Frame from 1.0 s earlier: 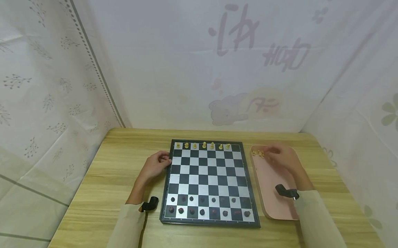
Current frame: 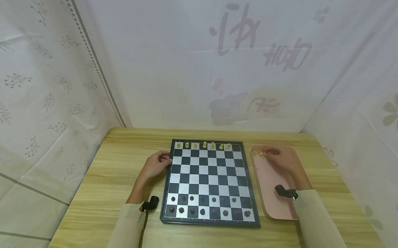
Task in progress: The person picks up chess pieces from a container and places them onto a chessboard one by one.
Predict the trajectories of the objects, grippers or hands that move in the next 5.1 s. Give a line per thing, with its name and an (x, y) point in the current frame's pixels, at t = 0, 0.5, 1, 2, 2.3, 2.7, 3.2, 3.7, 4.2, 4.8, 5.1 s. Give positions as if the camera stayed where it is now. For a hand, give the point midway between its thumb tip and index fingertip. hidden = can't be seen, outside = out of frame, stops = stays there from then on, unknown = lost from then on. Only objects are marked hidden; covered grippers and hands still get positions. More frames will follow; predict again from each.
yellow chess rook: hidden hidden hidden hidden hidden (271, 155) (271, 155) (269, 154) (268, 152) (266, 149) (264, 147)

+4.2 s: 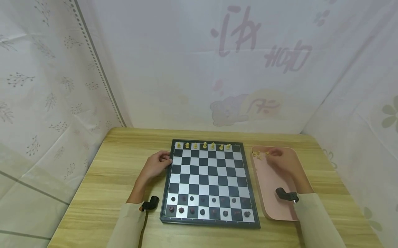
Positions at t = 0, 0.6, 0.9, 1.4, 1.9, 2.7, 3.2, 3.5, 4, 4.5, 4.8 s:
yellow chess rook: (267, 153) (265, 150) (263, 148) (258, 146) (252, 145) (241, 144) (236, 147) stops
right hand: (276, 155) (273, 152) (271, 150) (265, 147) (259, 146) (248, 146) (245, 149) (245, 149) (254, 144) (270, 161) (273, 165)

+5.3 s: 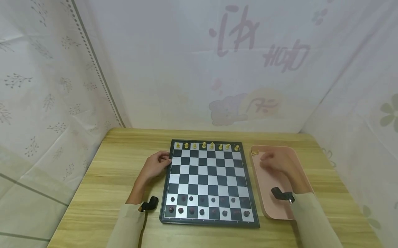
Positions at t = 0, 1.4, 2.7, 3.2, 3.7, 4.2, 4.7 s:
yellow chess pawn: hidden (260, 155) (236, 147) (222, 147) (210, 148) (197, 149) (187, 151)
right hand: (270, 161) (269, 157) (244, 148) (230, 148) (218, 150) (205, 151) (193, 153)

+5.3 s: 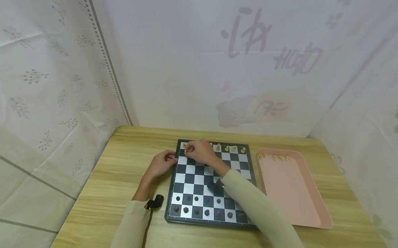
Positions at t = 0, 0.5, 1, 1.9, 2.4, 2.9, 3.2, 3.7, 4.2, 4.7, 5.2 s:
yellow chess pawn: hidden hidden hidden hidden hidden hidden hidden (264, 166) (259, 159) (243, 154) (229, 152)
right hand: (193, 154) (192, 154) (200, 152) (262, 151) (273, 171) (270, 172) (271, 170) (271, 167) (267, 156) (252, 154) (237, 152)

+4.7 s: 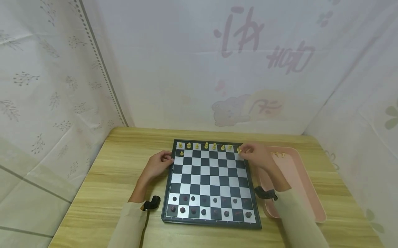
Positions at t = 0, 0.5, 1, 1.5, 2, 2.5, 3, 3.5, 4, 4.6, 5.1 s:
yellow chess pawn: (239, 152) (225, 150) (213, 150) (201, 154) (195, 152) (191, 151) (189, 152) stops
right hand: (248, 152) (233, 151) (220, 152) (209, 156) (203, 153) (197, 153) (195, 153) (197, 154) (207, 150) (246, 144) (267, 147)

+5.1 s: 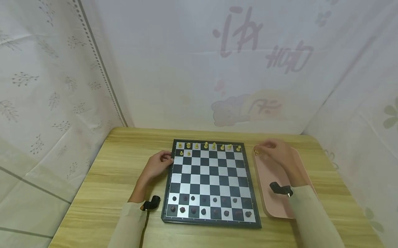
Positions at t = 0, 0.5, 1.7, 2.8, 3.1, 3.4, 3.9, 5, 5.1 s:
yellow chess pawn: hidden hidden (260, 153) (261, 152) (259, 147) (249, 145) (226, 148) (199, 153) (198, 153)
right hand: (266, 147) (269, 151) (269, 154) (269, 152) (265, 149) (256, 147) (234, 149) (206, 155) (205, 155)

